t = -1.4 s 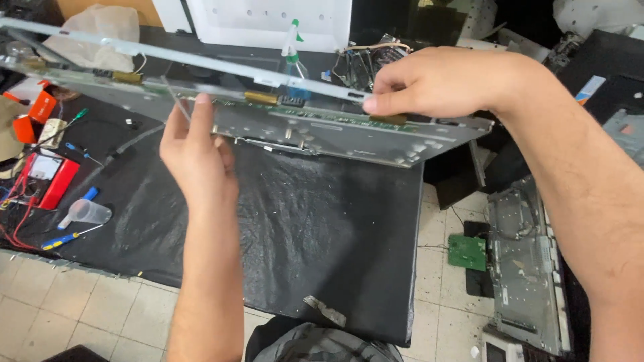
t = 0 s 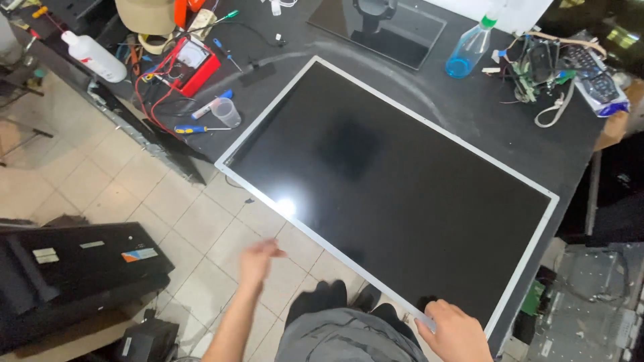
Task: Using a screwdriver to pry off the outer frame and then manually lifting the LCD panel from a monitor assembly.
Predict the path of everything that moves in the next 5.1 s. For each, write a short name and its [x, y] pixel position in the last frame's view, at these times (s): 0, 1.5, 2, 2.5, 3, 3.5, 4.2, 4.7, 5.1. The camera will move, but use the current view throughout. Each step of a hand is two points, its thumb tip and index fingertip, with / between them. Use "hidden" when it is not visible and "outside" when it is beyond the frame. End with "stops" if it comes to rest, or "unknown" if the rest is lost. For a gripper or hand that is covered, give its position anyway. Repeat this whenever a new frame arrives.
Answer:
silver rectangular outer frame: [387, 201] [387, 196] [384, 168] [381, 192] [369, 158] [378, 201] [526, 338] outside outside
small thin metal screwdriver: [274, 244] [260, 125] [246, 100] [257, 131] [223, 98] [263, 143] hidden hidden outside
left hand: [273, 246]/[283, 250] [253, 123]/[242, 133] [237, 94]/[224, 112] [249, 127]/[239, 138] [227, 93]/[229, 97] [255, 139]/[247, 153] [366, 231]/[382, 216] outside outside
right hand: [420, 324]/[432, 324] [505, 313]/[501, 328] [502, 312]/[497, 323] [494, 307]/[493, 319] [497, 306]/[494, 317] [517, 324]/[513, 335] outside outside outside

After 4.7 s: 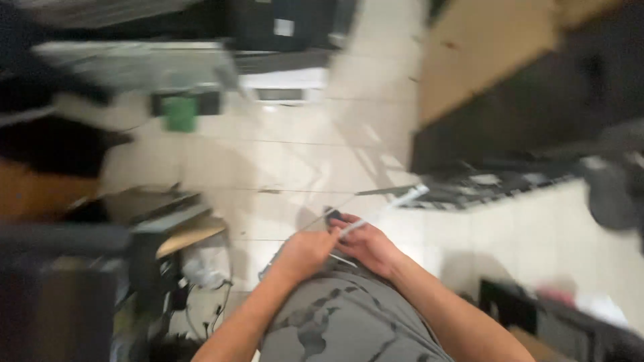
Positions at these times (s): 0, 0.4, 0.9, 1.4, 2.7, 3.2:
silver rectangular outer frame: [362, 221] [424, 225] [487, 230] [503, 205] [506, 189] hidden
left hand: [324, 240]/[338, 229] [360, 201]/[356, 192] unknown
right hand: [343, 238]/[340, 216] [436, 224]/[431, 223] [498, 231]/[492, 231] [509, 216]/[501, 207] [479, 204]/[469, 211] [364, 207]/[365, 202]

